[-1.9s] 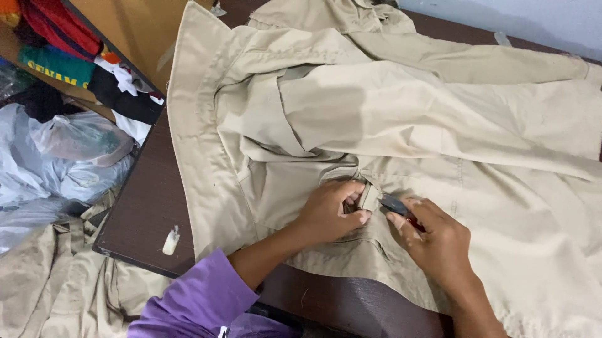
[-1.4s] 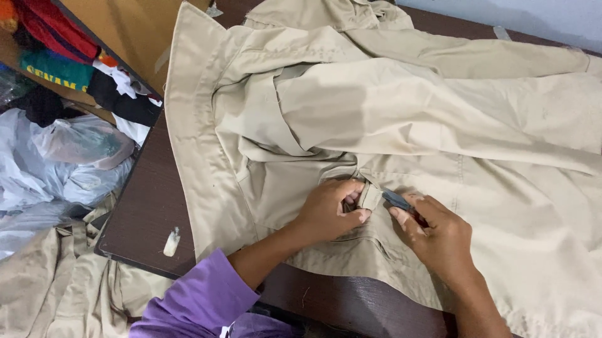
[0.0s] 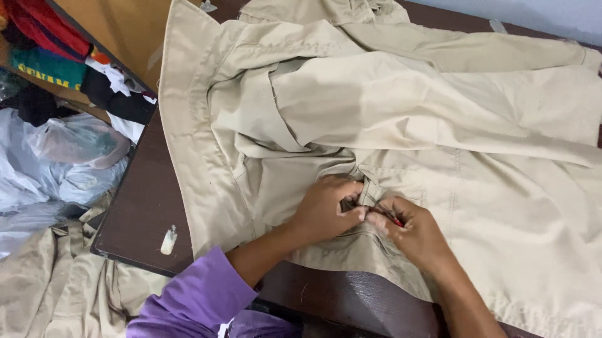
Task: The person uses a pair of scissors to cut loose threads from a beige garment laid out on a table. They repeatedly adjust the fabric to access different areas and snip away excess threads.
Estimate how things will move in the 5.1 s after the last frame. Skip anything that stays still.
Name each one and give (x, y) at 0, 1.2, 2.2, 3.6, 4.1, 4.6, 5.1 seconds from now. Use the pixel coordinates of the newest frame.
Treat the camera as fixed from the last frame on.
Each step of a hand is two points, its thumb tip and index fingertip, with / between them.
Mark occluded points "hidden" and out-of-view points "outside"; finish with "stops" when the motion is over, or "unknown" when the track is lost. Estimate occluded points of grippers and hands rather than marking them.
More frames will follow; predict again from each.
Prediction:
black and red thread snips: (389, 215) (398, 197) (376, 224) (403, 197) (385, 186) stops
left hand: (362, 211)/(363, 189) (342, 205)/(356, 201) (327, 229)/(343, 223) (316, 160)/(320, 160) (346, 193)/(342, 190) (353, 189)/(349, 189) (328, 171)/(335, 165)
right hand: (373, 221)/(372, 215) (373, 193)/(376, 206) (365, 224)/(349, 212) (374, 205)/(372, 192) (370, 197)/(370, 201) stops

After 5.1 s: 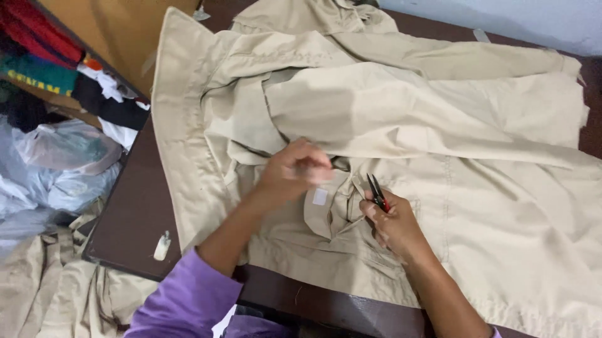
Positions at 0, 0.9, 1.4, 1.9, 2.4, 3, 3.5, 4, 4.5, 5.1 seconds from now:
black and red thread snips: (378, 194) (379, 197) (377, 199) (378, 180) (361, 188) (358, 186) (355, 181) (364, 214) (400, 201) (407, 207)
beige collared shirt with flap pocket: (382, 158) (382, 160) (379, 160) (378, 156) (374, 153) (375, 154) (376, 155) (373, 156) (403, 158) (397, 163)
left hand: (323, 177)/(329, 171) (331, 174)/(335, 171) (353, 180)/(340, 186) (342, 187)/(337, 182) (341, 187)/(336, 183) (339, 188)/(336, 185) (338, 188)/(338, 183) (306, 179)/(307, 184) (362, 210)/(360, 207) (341, 234)/(348, 194)
right hand: (364, 205)/(363, 207) (362, 208)/(362, 210) (362, 207)/(360, 212) (358, 183)/(359, 171) (370, 197)/(370, 193) (368, 195)/(368, 189) (367, 191)/(365, 184) (351, 221)/(348, 213) (383, 202)/(382, 205) (409, 215)/(409, 197)

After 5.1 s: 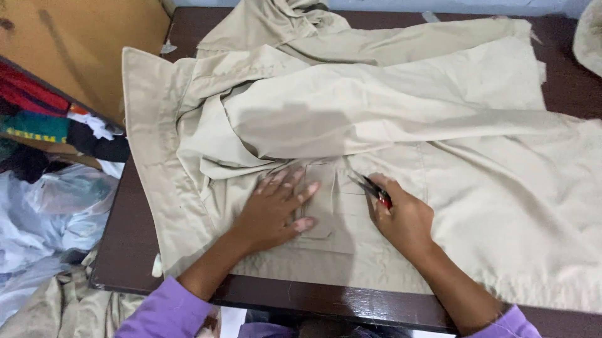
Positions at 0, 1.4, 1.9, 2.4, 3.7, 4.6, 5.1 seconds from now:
black and red thread snips: (374, 191) (340, 210) (347, 182) (342, 200) (324, 205) (322, 204) (324, 219)
beige collared shirt with flap pocket: (353, 150) (344, 154) (343, 145) (333, 145) stops
left hand: (314, 225)/(317, 187) (292, 190)/(306, 177) (296, 175)/(312, 166) (290, 168)/(308, 164) (290, 176)/(311, 165) (295, 169)/(310, 163) (290, 171)/(309, 164)
right hand: (379, 198)/(374, 181) (338, 218)/(334, 194) (343, 195)/(342, 171) (347, 209)/(333, 190) (339, 204)/(317, 197) (338, 203)/(315, 192) (339, 221)/(314, 209)

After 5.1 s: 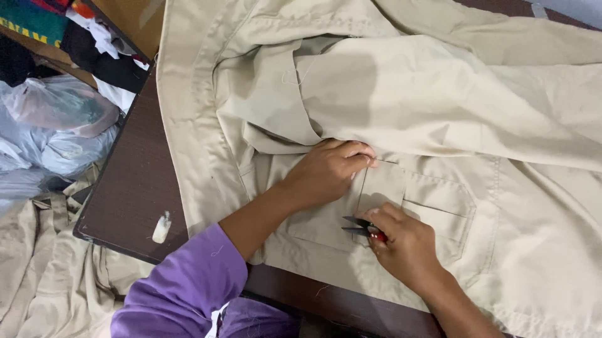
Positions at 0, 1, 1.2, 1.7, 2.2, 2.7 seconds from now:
black and red thread snips: (367, 229) (399, 232) (390, 236) (388, 236) (381, 236) (373, 249)
left hand: (345, 165)/(370, 164) (362, 217)/(364, 216) (363, 215)/(370, 218) (360, 216)/(362, 219) (361, 215)/(363, 219) (354, 203)/(359, 206)
right hand: (382, 234)/(360, 215) (388, 240)/(395, 243) (380, 242)/(394, 246) (387, 248)/(380, 221) (382, 242)/(373, 225) (371, 258)/(362, 229)

